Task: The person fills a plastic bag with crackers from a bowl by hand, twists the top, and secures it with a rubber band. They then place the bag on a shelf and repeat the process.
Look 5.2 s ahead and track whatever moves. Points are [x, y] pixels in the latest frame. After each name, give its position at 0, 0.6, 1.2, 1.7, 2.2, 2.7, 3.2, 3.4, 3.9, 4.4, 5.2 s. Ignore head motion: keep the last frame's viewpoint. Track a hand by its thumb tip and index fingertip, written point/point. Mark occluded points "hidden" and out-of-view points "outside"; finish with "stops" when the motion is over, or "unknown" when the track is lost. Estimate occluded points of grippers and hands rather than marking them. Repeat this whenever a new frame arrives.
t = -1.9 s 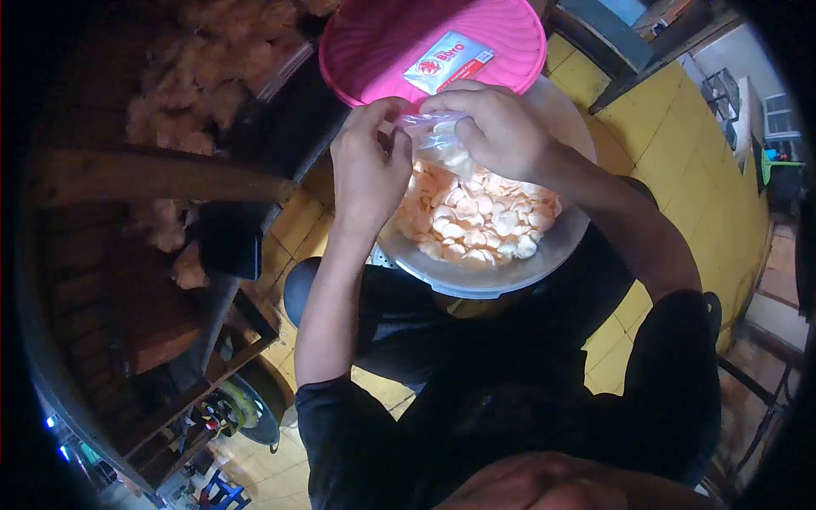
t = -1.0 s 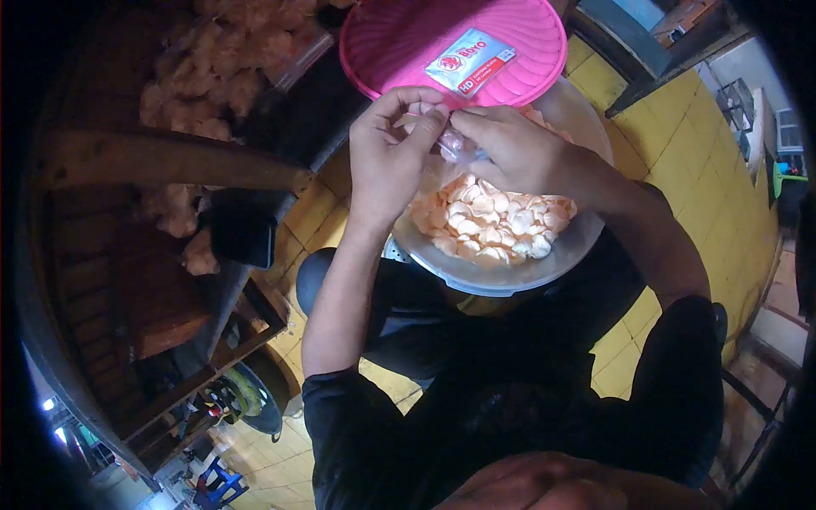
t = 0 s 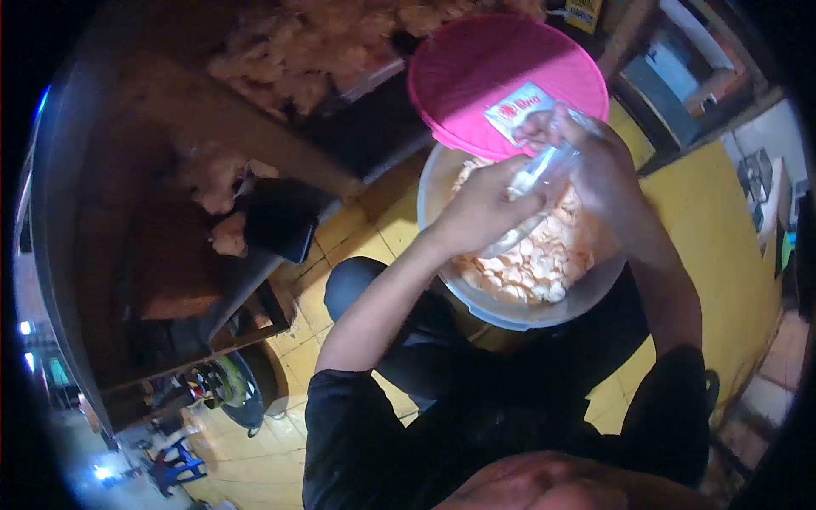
clear plastic bag of crackers: [525, 204] [467, 126] [464, 105] [512, 196] [531, 174] [519, 201] [527, 208] [531, 190] [516, 202] [511, 194] [524, 193]
left hand: [544, 198]/[542, 181] [476, 140]/[515, 135] [493, 137]/[514, 154] [498, 182]/[491, 173] [524, 172]/[510, 161] [511, 157]/[510, 143] [515, 165]/[512, 156] [520, 163]/[513, 149] [513, 178]/[512, 165] [504, 170]/[494, 162] [524, 167]/[527, 149]
right hand: [557, 110]/[532, 129] [507, 220]/[505, 204] [539, 145]/[537, 138] [520, 180]/[511, 174] [522, 132]/[521, 130] [526, 148]/[513, 127] [527, 154]/[528, 147] [529, 148]/[523, 138] [526, 167]/[522, 151] [523, 169]/[519, 162] [541, 151]/[532, 155]

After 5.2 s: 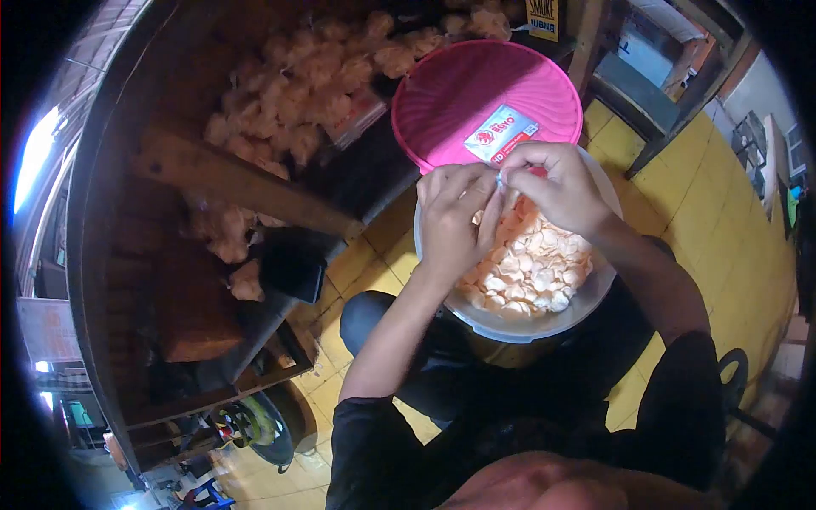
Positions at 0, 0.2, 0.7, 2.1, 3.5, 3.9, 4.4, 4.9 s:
clear plastic bag for crackers: hidden hidden hidden hidden [509, 154] [522, 116] [495, 168] [454, 175]
BOYO packet of plastic bags: [501, 135] [501, 135] [500, 137] [498, 154] [505, 167] [458, 154] [469, 136] [469, 136]
left hand: [497, 189]/[497, 172] [511, 197]/[506, 187] [437, 160]/[444, 128] [491, 173]/[497, 160] [485, 164]/[493, 149] [449, 155]/[452, 137] [492, 176]/[484, 166] [442, 171]/[433, 160]
right hand: [509, 173]/[502, 177] [519, 156]/[513, 167] [524, 137]/[519, 124] [527, 164]/[515, 156] [519, 144]/[519, 148] [585, 76]/[580, 79] [501, 157]/[501, 139] [495, 192]/[503, 186]

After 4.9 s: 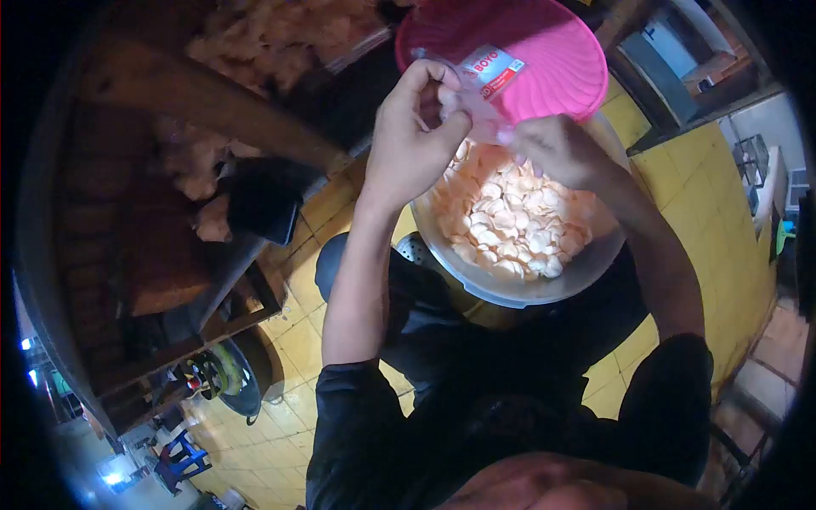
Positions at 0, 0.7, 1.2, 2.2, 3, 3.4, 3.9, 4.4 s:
clear plastic bag for crackers: [469, 112] [464, 137] [480, 146] [424, 112] [413, 150] [417, 153] [407, 151] [494, 164]
handful of crackers: hidden [481, 235] [545, 110] [525, 125] [516, 126] [503, 135] [494, 146] hidden
left hand: [461, 103]/[453, 89] [435, 111]/[447, 106] [480, 126]/[491, 109] [513, 121]/[509, 97] [512, 154]/[498, 105] [520, 144]/[511, 119] [506, 147]/[512, 139] [491, 143]/[489, 123]
right hand: [511, 139]/[518, 135] [498, 248]/[494, 233] [535, 100]/[527, 90] [510, 120]/[506, 111] [515, 144]/[499, 131] [525, 157]/[517, 148] [515, 136]/[509, 124] [494, 163]/[497, 150]

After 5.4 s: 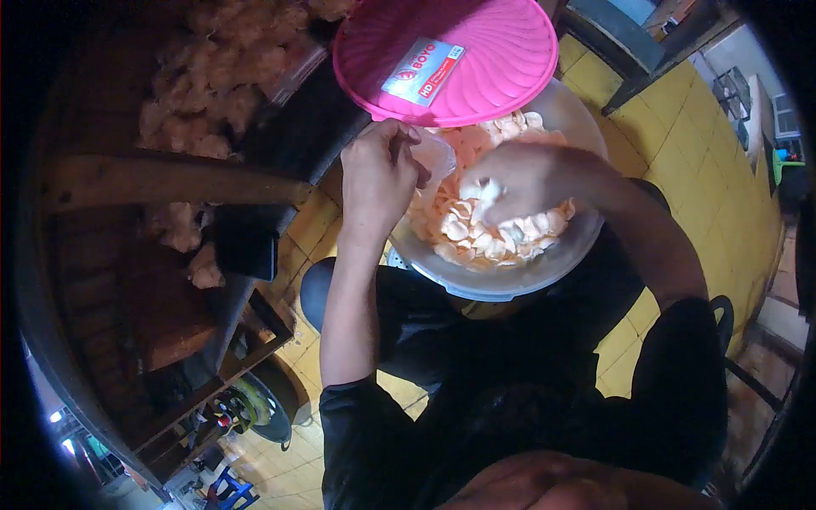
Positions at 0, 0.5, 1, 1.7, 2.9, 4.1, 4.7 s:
clear plastic bag for crackers: [431, 163] [484, 181] [458, 168] [454, 163] [426, 158] [437, 162] [422, 159]
handful of crackers: [482, 193] [468, 116] [459, 115] [478, 136] [475, 89] [449, 130] hidden
left hand: [402, 146]/[412, 140] [450, 123]/[458, 112] [451, 136]/[439, 107] [453, 138]/[452, 116] [404, 137]/[411, 122] [418, 128]/[433, 113] [390, 138]/[411, 128]
right hand: [492, 219]/[467, 188] [471, 131]/[446, 84] [465, 134]/[452, 107] [475, 133]/[457, 109] [473, 88]/[457, 68] [452, 130]/[452, 109] [484, 263]/[487, 253]

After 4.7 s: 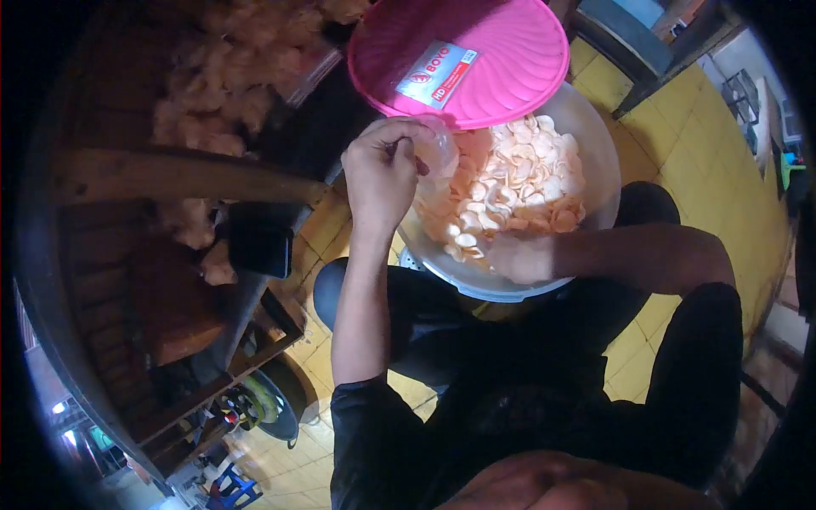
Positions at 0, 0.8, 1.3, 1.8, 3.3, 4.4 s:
clear plastic bag for crackers: [436, 159] [496, 187] [486, 188] [463, 163] [483, 194] [525, 132]
left hand: [405, 139]/[425, 129] [487, 146]/[483, 136] [476, 142]/[477, 130] [446, 145]/[452, 125] [496, 161]/[505, 155] [509, 143]/[533, 164]
right hand: [496, 264]/[498, 254] [483, 147]/[484, 139] [484, 147]/[488, 141] [484, 128]/[467, 115] [488, 90]/[478, 88] [492, 138]/[488, 108]

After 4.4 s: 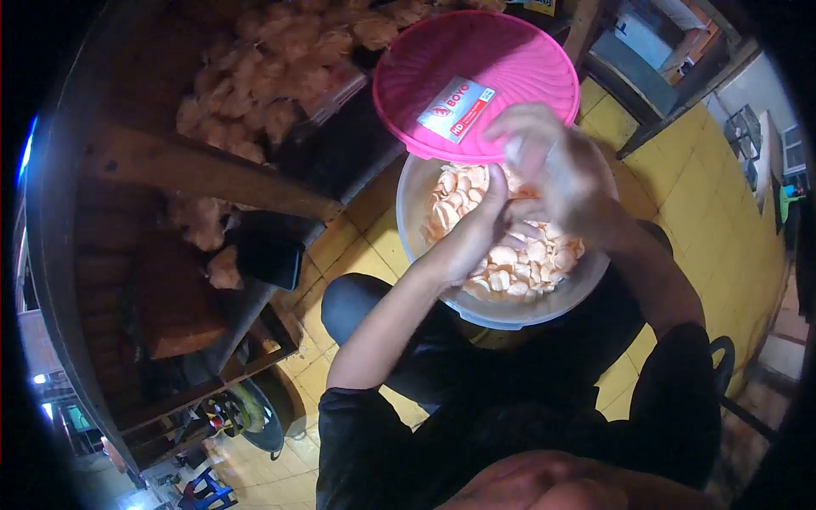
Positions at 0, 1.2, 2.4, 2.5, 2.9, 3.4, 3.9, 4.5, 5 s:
clear plastic bag for crackers: [535, 172] [381, 142] [499, 226] [506, 224] [510, 199] [510, 193] [507, 199] [522, 234] [523, 208]
left hand: [521, 180]/[540, 201] [438, 143]/[465, 155] [484, 188]/[470, 182] [488, 190]/[474, 185] [492, 184]/[471, 179] [493, 180]/[483, 164] [479, 168]/[477, 155] [492, 176]/[492, 166] [489, 165]/[483, 155]
right hand: [508, 176]/[506, 149] [504, 150]/[488, 153] [486, 167]/[481, 162] [491, 170]/[484, 162] [489, 162]/[483, 152] [493, 158]/[481, 143] [497, 162]/[486, 141] [508, 179]/[509, 174] [500, 160]/[493, 144]

